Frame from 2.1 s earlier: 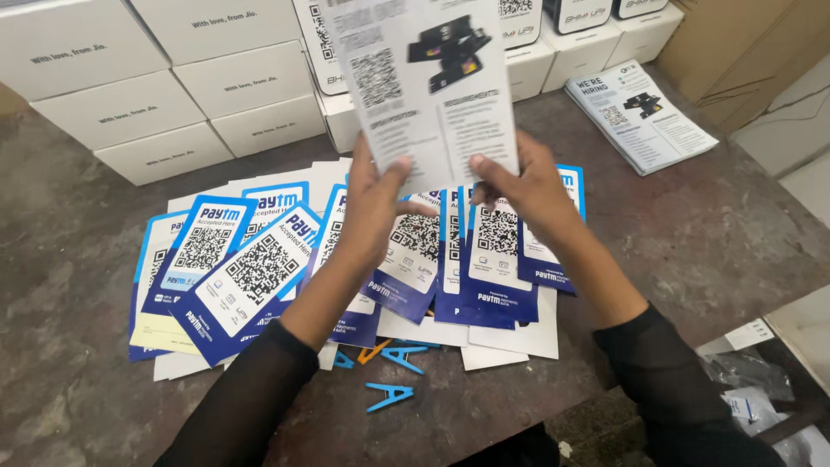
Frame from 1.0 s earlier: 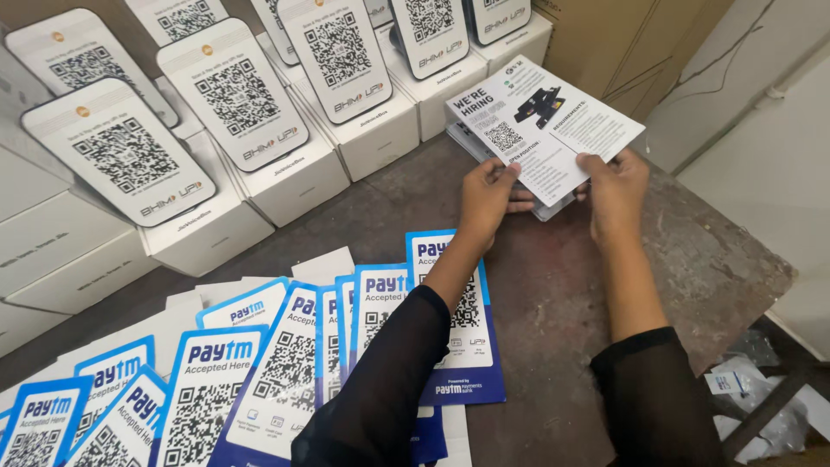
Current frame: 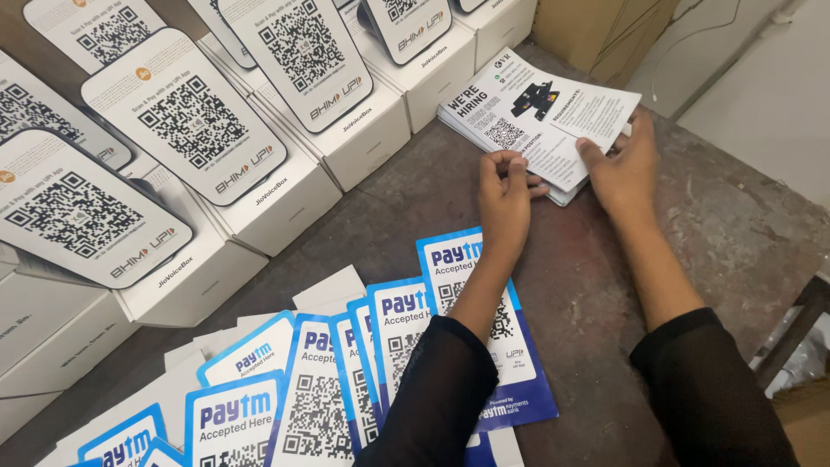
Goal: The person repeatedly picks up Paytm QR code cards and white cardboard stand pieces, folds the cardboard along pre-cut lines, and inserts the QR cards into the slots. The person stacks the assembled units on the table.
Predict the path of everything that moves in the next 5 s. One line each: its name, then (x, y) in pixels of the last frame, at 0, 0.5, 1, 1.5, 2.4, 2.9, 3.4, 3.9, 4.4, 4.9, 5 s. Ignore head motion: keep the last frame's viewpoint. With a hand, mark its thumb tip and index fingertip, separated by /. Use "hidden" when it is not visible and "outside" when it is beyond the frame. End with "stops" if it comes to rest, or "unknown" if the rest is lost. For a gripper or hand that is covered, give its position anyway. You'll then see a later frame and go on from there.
We're Hiring flyers: (539, 119) (535, 121) (532, 123) (528, 123) (524, 130) stops
blue Paytm QR card: (318, 415) (318, 415) (318, 415) (318, 415) (318, 415) (318, 415) (317, 442) outside outside outside outside
left hand: (519, 162)/(517, 159) (528, 178)/(530, 161) (530, 183)/(531, 161) (531, 183)/(533, 162) (369, 252)/(376, 237) (289, 437)/(290, 415) (225, 448)/(231, 424) outside/(107, 433) (148, 466)/(103, 424) (98, 465)/(89, 435) outside/(81, 442)
right hand: (585, 141)/(618, 108) (572, 144)/(654, 90) (595, 132)/(620, 128) (591, 128)/(611, 122) (600, 135)/(616, 143) (384, 339)/(394, 302) outside/(279, 405) (276, 464)/(275, 404) outside/(270, 407) (272, 388)/(245, 353) (273, 390)/(248, 350)

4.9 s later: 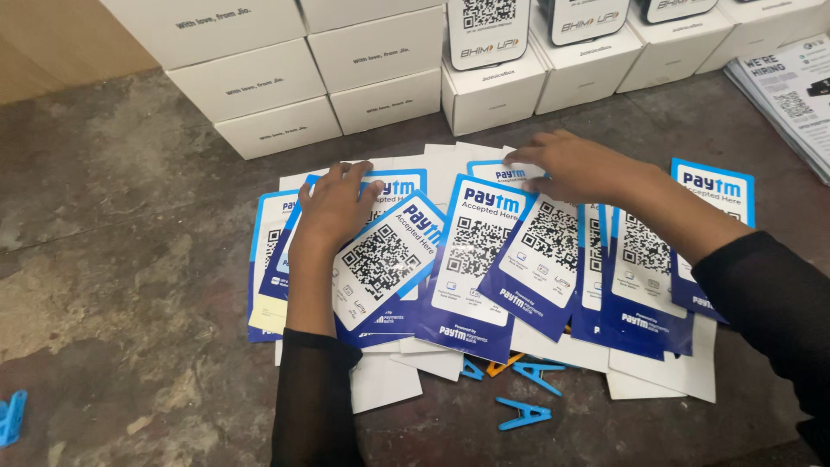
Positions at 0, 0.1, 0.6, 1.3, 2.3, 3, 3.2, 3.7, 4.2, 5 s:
Paytm Scan & Pay QR card: (268, 257) (268, 257) (271, 250) (275, 240) (495, 184) (490, 163) (502, 171) (497, 143) (751, 83) outside
Paytm Scan & Pay QR card: (506, 175) (505, 175) (510, 178) (519, 171) (508, 187) (497, 174) (504, 175) (499, 149) (749, 86) outside
left hand: (377, 186)/(366, 167) (364, 193)/(362, 168) (332, 200)/(320, 168) (269, 183)/(266, 176) (480, 148)/(448, 108) (468, 158)/(434, 119) (488, 166)/(465, 136) (477, 166)/(465, 133) (680, 195)/(681, 166) (794, 199)/(764, 169)
right hand: (524, 194)/(506, 162) (520, 197)/(504, 162) (520, 199)/(516, 157) (525, 166)/(529, 140) (531, 116)/(581, 64) (530, 175)/(540, 150) (532, 170)/(533, 156) (536, 192)/(535, 165) (797, 149)/(789, 134) outside

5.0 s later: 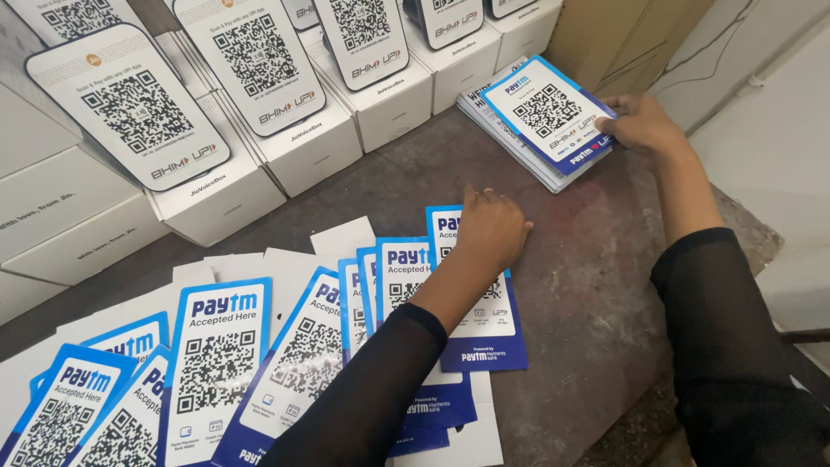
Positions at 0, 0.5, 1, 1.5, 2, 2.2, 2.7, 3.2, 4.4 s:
Paytm Scan & Pay QR card: (550, 114) (536, 119) (537, 119) (532, 132) stops
Paytm Scan & Pay QR card: (550, 114) (536, 119) (537, 119) (532, 132) stops
blue Paytm QR card: (480, 292) (480, 292) (480, 292) (480, 292) (464, 281) (465, 284) (462, 286) (458, 284) (445, 285)
blue Paytm QR card: (409, 305) (409, 305) (409, 305) (409, 305) (416, 322) (414, 327) (412, 322) (411, 316) (439, 302)
left hand: (530, 226)/(503, 203) (516, 224)/(517, 225) (518, 226)/(512, 222) (375, 253)/(371, 239) (367, 268)/(372, 245) (367, 261)/(349, 220) (377, 313)/(390, 278) (370, 312)/(373, 272) (399, 343)/(383, 326)
right hand: (597, 120)/(599, 107) (580, 127)/(584, 107) (574, 137)/(575, 126) (439, 352)/(444, 291) (432, 351)/(431, 309) (425, 363)/(432, 313) (426, 387)/(440, 320) (440, 371)/(438, 342) (444, 325)/(458, 296)

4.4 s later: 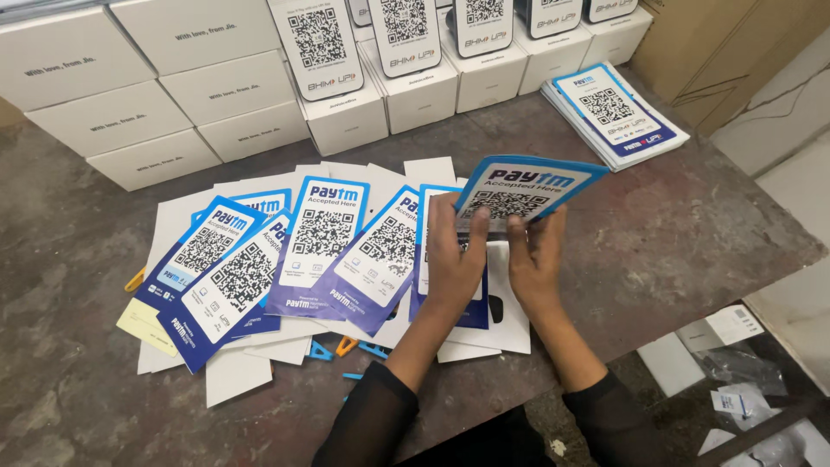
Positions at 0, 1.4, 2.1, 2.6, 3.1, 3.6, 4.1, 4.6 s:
blue Paytm QR card: (516, 201) (510, 166) (627, 104) (621, 103) (620, 104) (616, 105) (618, 102) (604, 108)
blue Paytm QR card: (514, 202) (512, 166) (625, 105) (618, 103) (618, 104) (614, 106) (617, 103) (602, 93)
blue Paytm QR card: (434, 253) (434, 253) (434, 253) (434, 253) (434, 253) (434, 253) (434, 253) (461, 244)
left hand: (487, 208)/(472, 203) (500, 209)/(479, 174) (569, 238)/(567, 191) (567, 238)/(568, 192) (565, 241)/(567, 195) (566, 242)/(568, 197) (563, 240)/(567, 194) (510, 239)/(498, 206)
right hand: (516, 217)/(531, 197) (534, 213)/(529, 200) (685, 118)/(682, 100) (668, 115)/(667, 102) (669, 118)/(666, 102) (668, 119)/(665, 103) (668, 119)/(666, 105) (545, 165)/(546, 142)

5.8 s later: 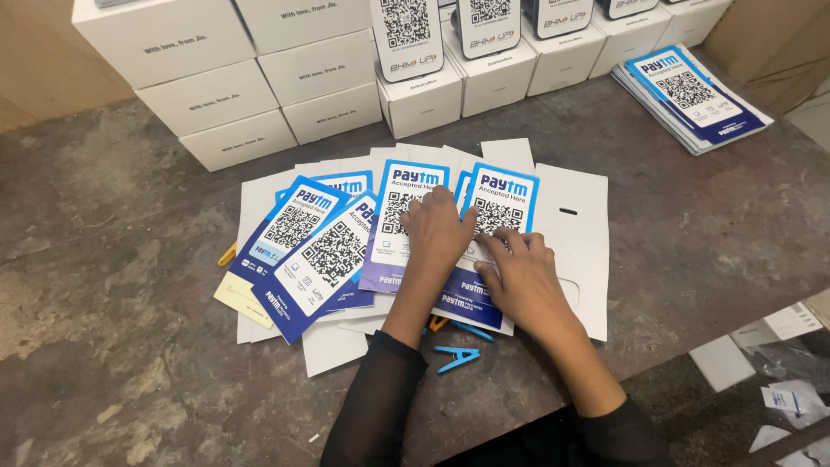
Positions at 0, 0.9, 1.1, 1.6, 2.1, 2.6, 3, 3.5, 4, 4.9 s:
blue Paytm QR card: (495, 231) (485, 219) (483, 219) (470, 228) (477, 228) (466, 228) (458, 228) (483, 165) (494, 152) (508, 157)
blue Paytm QR card: (460, 279) (464, 298) (464, 298) (464, 298) (473, 264) (458, 247) (474, 227) (524, 150) (515, 147) (565, 156)
blue Paytm QR card: (403, 223) (395, 215) (395, 215) (395, 215) (395, 215) (395, 215) (395, 215) (395, 215) (399, 216) (518, 154)
left hand: (475, 212)/(447, 203) (476, 223)/(457, 195) (468, 219)/(455, 189) (461, 206)/(439, 197) (467, 216)/(448, 189) (465, 186)/(443, 174) (452, 198)/(433, 159) (463, 157)/(424, 117) (398, 184)/(360, 176) (473, 156)/(478, 144)
right hand: (479, 267)/(481, 235) (468, 278)/(471, 247) (465, 275)/(468, 243) (498, 229)/(516, 191) (491, 232)/(501, 195) (495, 199)/(491, 179) (494, 191)/(488, 179) (487, 189)/(486, 158) (496, 178)/(494, 161) (508, 182)/(517, 149)

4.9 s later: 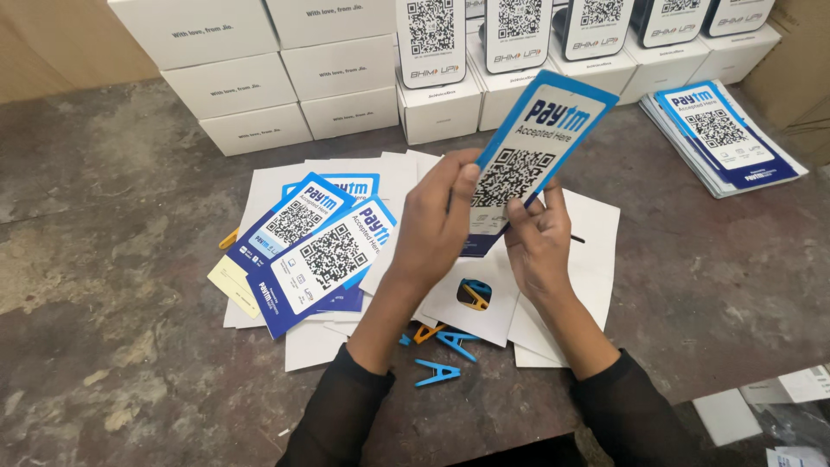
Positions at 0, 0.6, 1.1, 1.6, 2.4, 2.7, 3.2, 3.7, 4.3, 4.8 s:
blue Paytm QR card: (519, 176) (517, 184) (510, 175) (500, 169) (694, 121) (739, 129) (760, 109) (741, 123) (736, 125) (747, 122)
blue Paytm QR card: (519, 176) (518, 185) (525, 162) (535, 163) (811, 97) (814, 100) outside (809, 82) (800, 85) (817, 76)
blue Paytm QR card: (521, 174) (517, 184) (511, 173) (503, 168) (711, 117) (754, 123) (776, 101) (755, 115) (749, 117) (761, 113)
left hand: (476, 170)/(484, 159) (491, 189)/(480, 169) (483, 188)/(471, 177) (465, 190)/(466, 179) (649, 154)/(645, 149) (716, 147)/(692, 116) (725, 130)/(706, 101) (721, 140)/(703, 110) (735, 152)/(719, 113) (738, 145)/(745, 103)
right hand: (514, 202)/(527, 169) (504, 200)/(539, 163) (505, 203)/(530, 165) (502, 204)/(523, 162) (728, 172)/(733, 151) (785, 158)/(799, 142) (800, 145)/(819, 127) (791, 145)/(796, 132) (780, 146)/(783, 138) (791, 143)/(792, 134)

